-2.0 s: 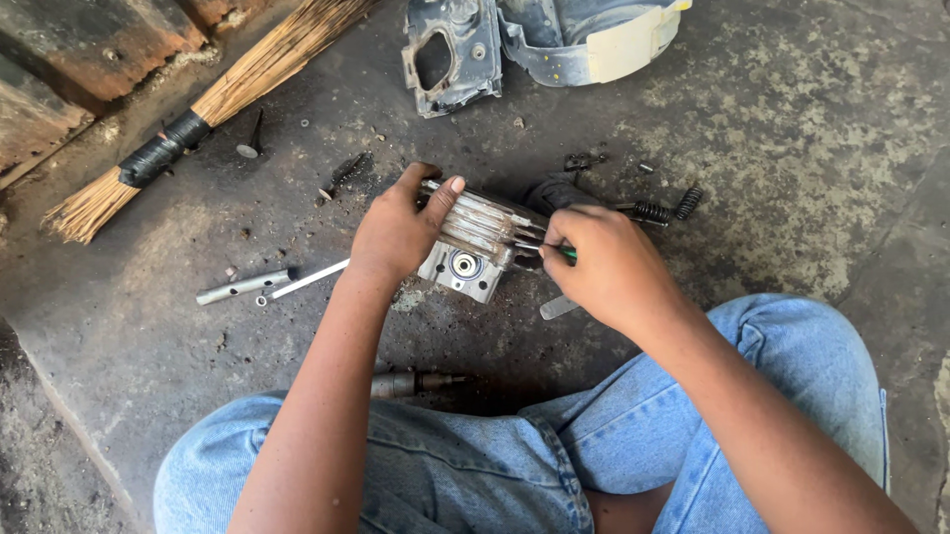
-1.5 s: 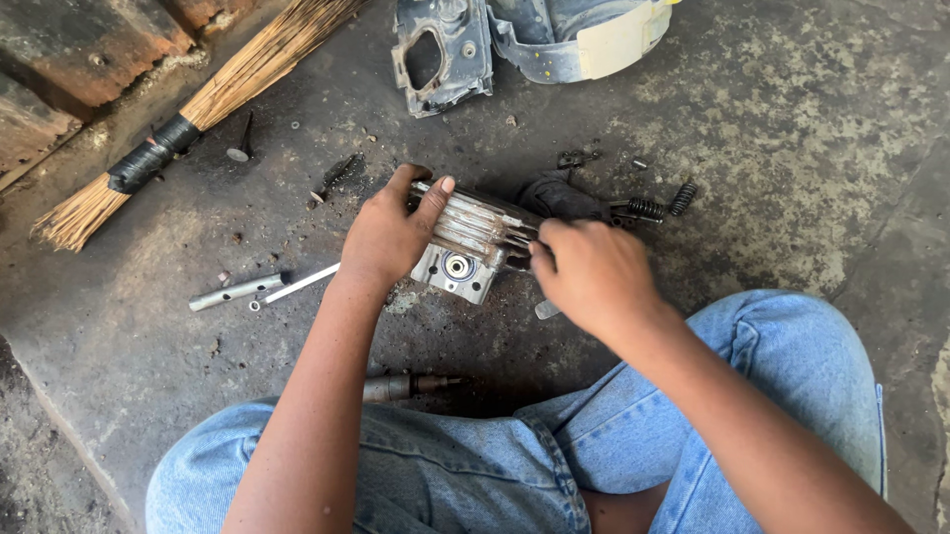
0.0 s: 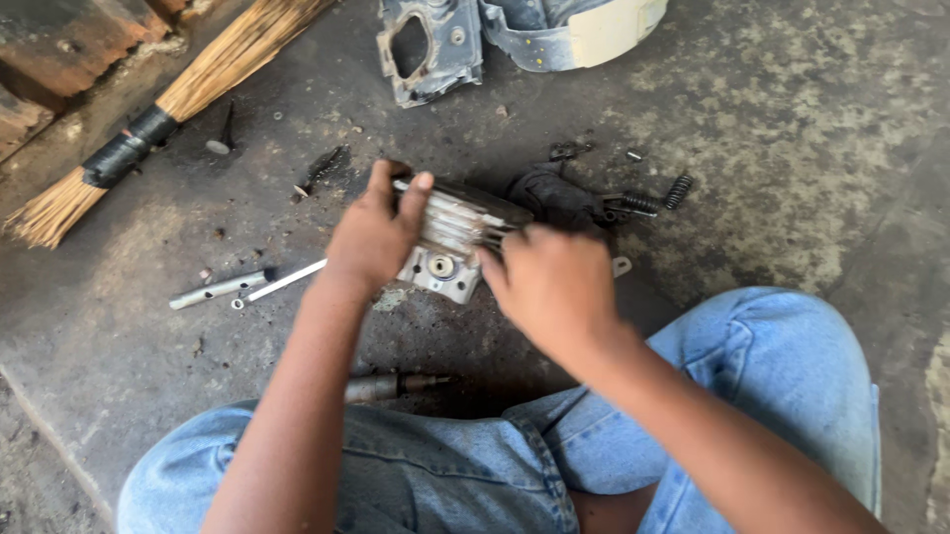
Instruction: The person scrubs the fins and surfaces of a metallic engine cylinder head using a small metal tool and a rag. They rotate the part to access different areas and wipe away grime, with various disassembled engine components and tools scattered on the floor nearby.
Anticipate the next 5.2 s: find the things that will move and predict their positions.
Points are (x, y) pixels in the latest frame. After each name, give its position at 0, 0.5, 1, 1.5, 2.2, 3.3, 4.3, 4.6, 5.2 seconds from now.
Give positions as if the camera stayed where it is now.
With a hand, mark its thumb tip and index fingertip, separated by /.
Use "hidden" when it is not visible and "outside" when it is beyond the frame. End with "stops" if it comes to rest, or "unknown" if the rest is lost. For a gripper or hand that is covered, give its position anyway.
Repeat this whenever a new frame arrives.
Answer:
small green-handled screwdriver: (502, 236) (536, 228) (495, 252) (490, 253) (488, 220) (560, 242) (542, 253) (511, 238) (550, 249)
left hand: (426, 178)/(402, 174) (424, 181)/(402, 174) (427, 180)/(405, 175) (426, 181)/(405, 180) (415, 177)/(388, 173) (478, 254)/(372, 168) (442, 204)/(387, 171) (451, 205)/(386, 173) (417, 183)/(392, 178)
right hand: (485, 259)/(519, 267) (521, 228)/(527, 222) (502, 255)/(518, 258) (496, 254)/(511, 260) (471, 230)/(498, 243) (545, 238)/(548, 237) (532, 254)/(535, 245) (514, 245)/(529, 246) (539, 251)/(545, 257)

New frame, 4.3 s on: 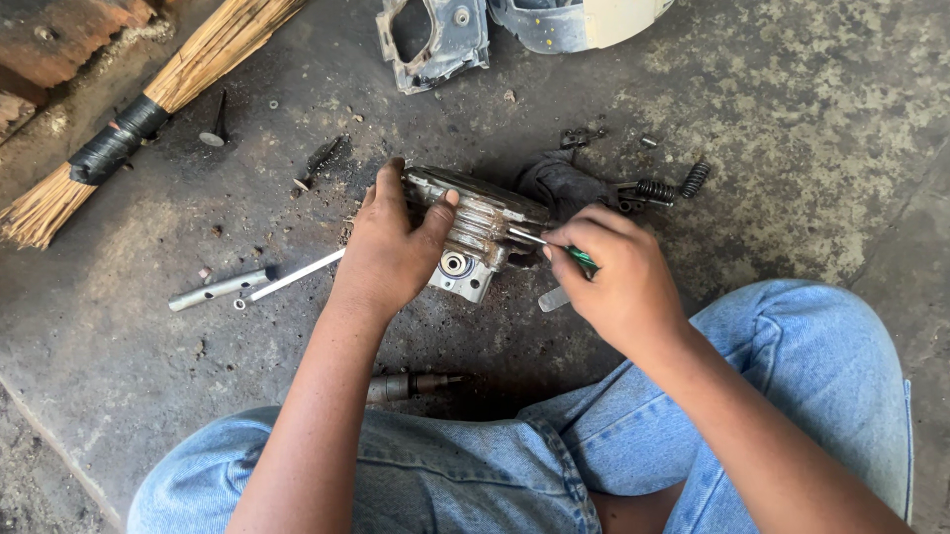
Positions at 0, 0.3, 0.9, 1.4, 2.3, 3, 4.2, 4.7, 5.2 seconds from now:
small green-handled screwdriver: (561, 249) (528, 234) (568, 244) (552, 269) (553, 259) (529, 246) (514, 247) (533, 250) (551, 253)
left hand: (452, 197)/(390, 159) (462, 198)/(388, 163) (425, 174)/(395, 167) (432, 173)/(394, 169) (433, 174)/(395, 172) (445, 176)/(394, 183) (435, 175)/(379, 135) (429, 180)/(364, 131) (432, 176)/(377, 132)
right hand: (550, 251)/(553, 241) (531, 241)/(547, 242) (556, 246)/(561, 252) (543, 268)/(551, 273) (534, 251)/(540, 263) (518, 238)/(532, 250) (513, 246)/(534, 264) (568, 206)/(560, 259) (540, 252)/(551, 262)

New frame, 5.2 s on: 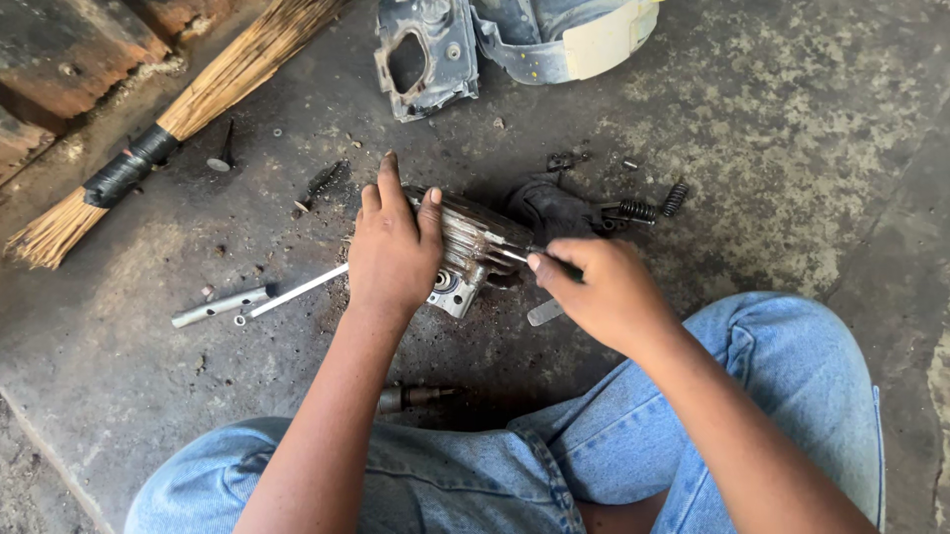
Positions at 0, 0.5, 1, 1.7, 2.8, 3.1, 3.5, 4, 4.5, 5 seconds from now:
finned metal cylinder head: (463, 252) (463, 253) (459, 252) (471, 238) (448, 248) (452, 250) (481, 247) (467, 229) stops
small green-handled screwdriver: (545, 264) (517, 257) (557, 217) (438, 308) (570, 241) (568, 241) (576, 229) (502, 265) (480, 273) (509, 261)
left hand: (434, 193)/(383, 154) (436, 194)/(401, 176) (435, 198)/(401, 194) (445, 198)/(392, 143) (421, 293)/(396, 156) (428, 271)/(429, 192) (462, 272)/(424, 229) (463, 253)/(423, 196) (469, 254)/(435, 195) (461, 254)/(436, 186)
right hand: (534, 263)/(545, 273) (515, 258)/(527, 267) (548, 220)/(556, 254) (466, 294)/(477, 321) (558, 244)/(565, 237) (557, 244)/(563, 239) (566, 234)/(573, 216) (491, 268)/(488, 254) (473, 278)/(474, 276) (508, 261)/(504, 257)

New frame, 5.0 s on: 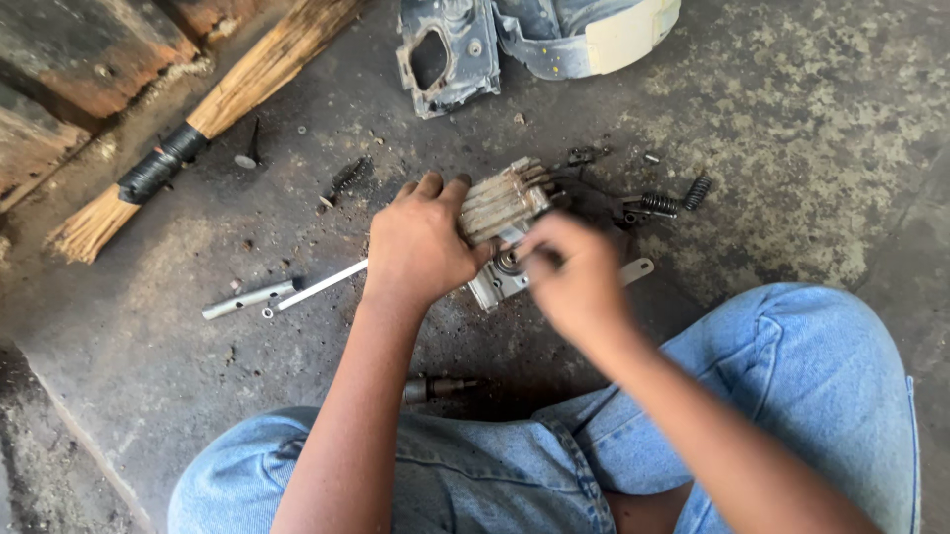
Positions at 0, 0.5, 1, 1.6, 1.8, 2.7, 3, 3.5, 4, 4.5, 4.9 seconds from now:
small green-handled screwdriver: (534, 254) (533, 258) (510, 259) (543, 247) (555, 243) (586, 227) (594, 223) (583, 233) (551, 249) (541, 248) (543, 257)
left hand: (487, 246)/(463, 180) (499, 242)/(462, 181) (497, 241)/(465, 174) (488, 244)/(461, 179) (483, 248)/(451, 181) (476, 241)/(459, 177) (463, 233)/(452, 178) (471, 240)/(439, 159) (480, 247)/(446, 184) (488, 253)/(459, 191) (489, 270)/(460, 201)
right hand: (533, 254)/(530, 250) (521, 259)/(519, 253) (508, 262)/(507, 258) (501, 270)/(498, 262) (533, 239)/(529, 232) (507, 283)/(499, 273) (588, 226)/(587, 219) (572, 241)/(570, 222) (547, 257)/(540, 242) (530, 256)/(537, 245) (543, 265)/(543, 252)

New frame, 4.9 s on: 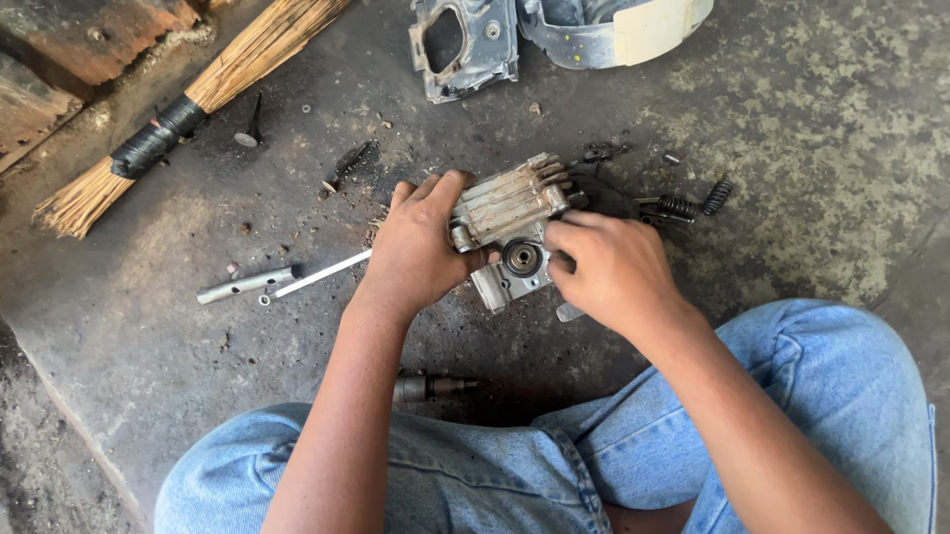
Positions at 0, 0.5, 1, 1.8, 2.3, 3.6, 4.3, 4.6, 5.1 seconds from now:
small green-handled screwdriver: (555, 254) (549, 259) (543, 264) (562, 272) (549, 284) hidden hidden hidden (556, 280)
right hand: (555, 262)/(555, 248) (553, 285)/(546, 270) (548, 279)/(544, 269) (574, 280)/(573, 272) (558, 292)/(554, 284) (537, 298)/(535, 292) (540, 305)/(531, 291) (553, 307)/(543, 299) (571, 297)/(561, 283)

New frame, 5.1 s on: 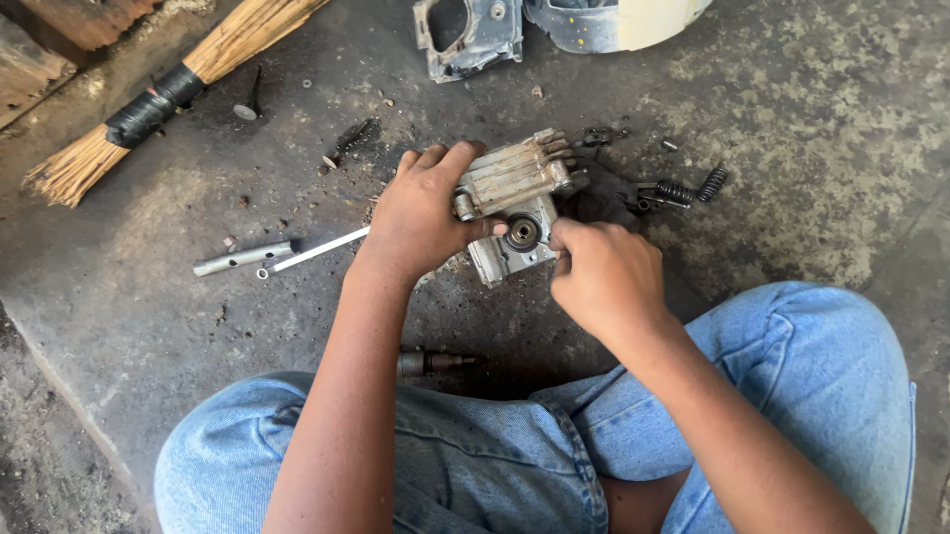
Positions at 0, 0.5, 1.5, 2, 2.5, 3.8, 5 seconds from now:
finned metal cylinder head: (511, 202) (514, 197) (517, 198) (515, 196) (517, 189) (515, 192) (498, 181)
left hand: (501, 239)/(478, 151) (503, 234)/(479, 150) (503, 239)/(486, 149) (503, 234)/(484, 145) (503, 225)/(484, 138) (503, 226)/(483, 137) (488, 210)/(477, 139)
right hand: (568, 262)/(559, 249) (563, 247)/(556, 228) (560, 242)/(547, 224) (580, 246)/(563, 230) (556, 260)/(539, 249) (562, 268)/(550, 260) (511, 184)/(539, 204)

